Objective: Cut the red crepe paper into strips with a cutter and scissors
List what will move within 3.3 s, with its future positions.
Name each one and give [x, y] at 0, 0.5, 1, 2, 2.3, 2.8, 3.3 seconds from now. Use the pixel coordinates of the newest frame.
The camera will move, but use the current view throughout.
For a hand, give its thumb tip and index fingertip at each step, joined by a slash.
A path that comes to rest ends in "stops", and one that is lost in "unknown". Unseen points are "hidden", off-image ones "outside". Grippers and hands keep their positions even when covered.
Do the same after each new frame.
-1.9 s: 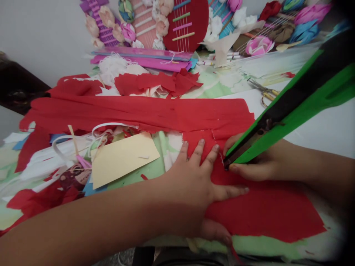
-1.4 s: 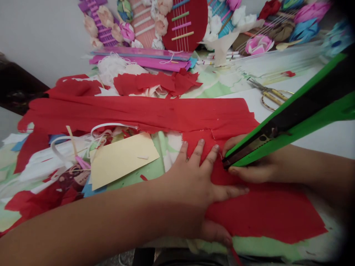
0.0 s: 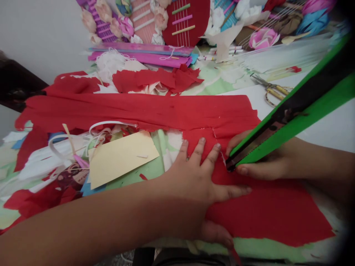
green utility knife: [300, 106] [295, 114] [298, 120] [299, 103] [296, 110] [296, 125] [296, 139]

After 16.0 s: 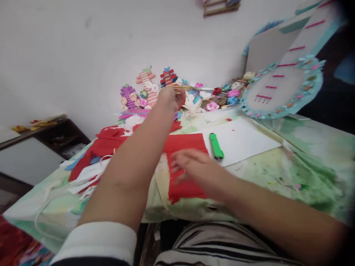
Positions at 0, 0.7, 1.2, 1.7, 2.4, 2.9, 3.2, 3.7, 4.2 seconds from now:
gold-handled scissors: [187, 88] [170, 96] [182, 121] [192, 125] [203, 116] [190, 110] [179, 100] [171, 114] [175, 128]
left hand: [176, 89]/[179, 84] [162, 94]/[164, 91] [181, 108]/[180, 113] [193, 112]/[192, 115] [109, 99]/[117, 108] [159, 117]/[159, 121] [170, 117]/[170, 119] [182, 118]/[179, 125] [189, 124]/[188, 128]
right hand: [177, 143]/[175, 154] [171, 161]/[163, 169] [197, 118]/[185, 112] [203, 128]/[203, 126] [198, 105]/[194, 112] [201, 107]/[194, 96] [191, 104]/[189, 83] [182, 123]/[186, 119] [179, 115]/[180, 122]

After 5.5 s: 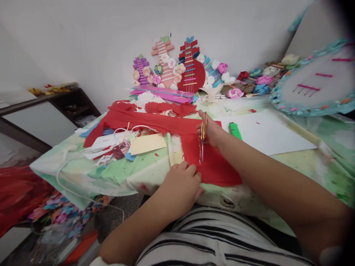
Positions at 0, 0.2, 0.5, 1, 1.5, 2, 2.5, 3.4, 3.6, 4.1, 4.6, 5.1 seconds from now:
gold-handled scissors: [202, 135] [201, 135] [201, 135] [200, 138] [206, 133] [206, 132] [203, 135] [203, 140] [203, 141] [202, 145] [202, 149] [201, 150]
left hand: [204, 190]/[199, 182] [205, 191]/[198, 184] [204, 191]/[198, 184] [199, 187]/[198, 183] [196, 176]/[197, 178] [197, 174]/[198, 175] [194, 171]/[197, 169] [196, 178]/[198, 176] [196, 180]/[195, 179] [188, 167]/[193, 161] [191, 170]/[194, 161] [191, 171]/[193, 161]
right hand: [199, 111]/[198, 126] [197, 111]/[196, 126] [196, 112]/[194, 127] [196, 114]/[195, 130] [208, 104]/[200, 122] [205, 108]/[202, 125] [201, 109]/[199, 126] [198, 117]/[200, 131] [198, 116]/[198, 132] [196, 120]/[195, 135] [197, 124]/[195, 136] [194, 125]/[196, 137]

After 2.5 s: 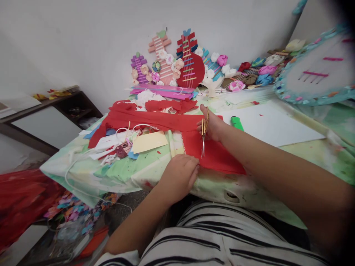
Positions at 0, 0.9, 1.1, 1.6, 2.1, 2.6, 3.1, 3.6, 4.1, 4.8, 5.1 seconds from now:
gold-handled scissors: [204, 130] [204, 136] [205, 136] [203, 140] [204, 145] [203, 146] [205, 145] [205, 143] [206, 141] [206, 137] [203, 142]
left hand: [197, 167]/[200, 165] [199, 173]/[200, 172] [198, 175]/[198, 175] [190, 164]/[195, 157] [193, 166]/[196, 157] [193, 167]/[195, 157] [193, 167]/[195, 157] [194, 167]/[195, 157] [200, 175]/[199, 172] stops
right hand: [201, 104]/[199, 122] [198, 112]/[201, 127] [199, 111]/[200, 128] [197, 116]/[196, 131] [197, 120]/[196, 132] [195, 121]/[197, 133] [197, 119]/[197, 131] [195, 117]/[196, 135] [197, 113]/[198, 129] [200, 109]/[198, 128] [197, 113]/[196, 134]

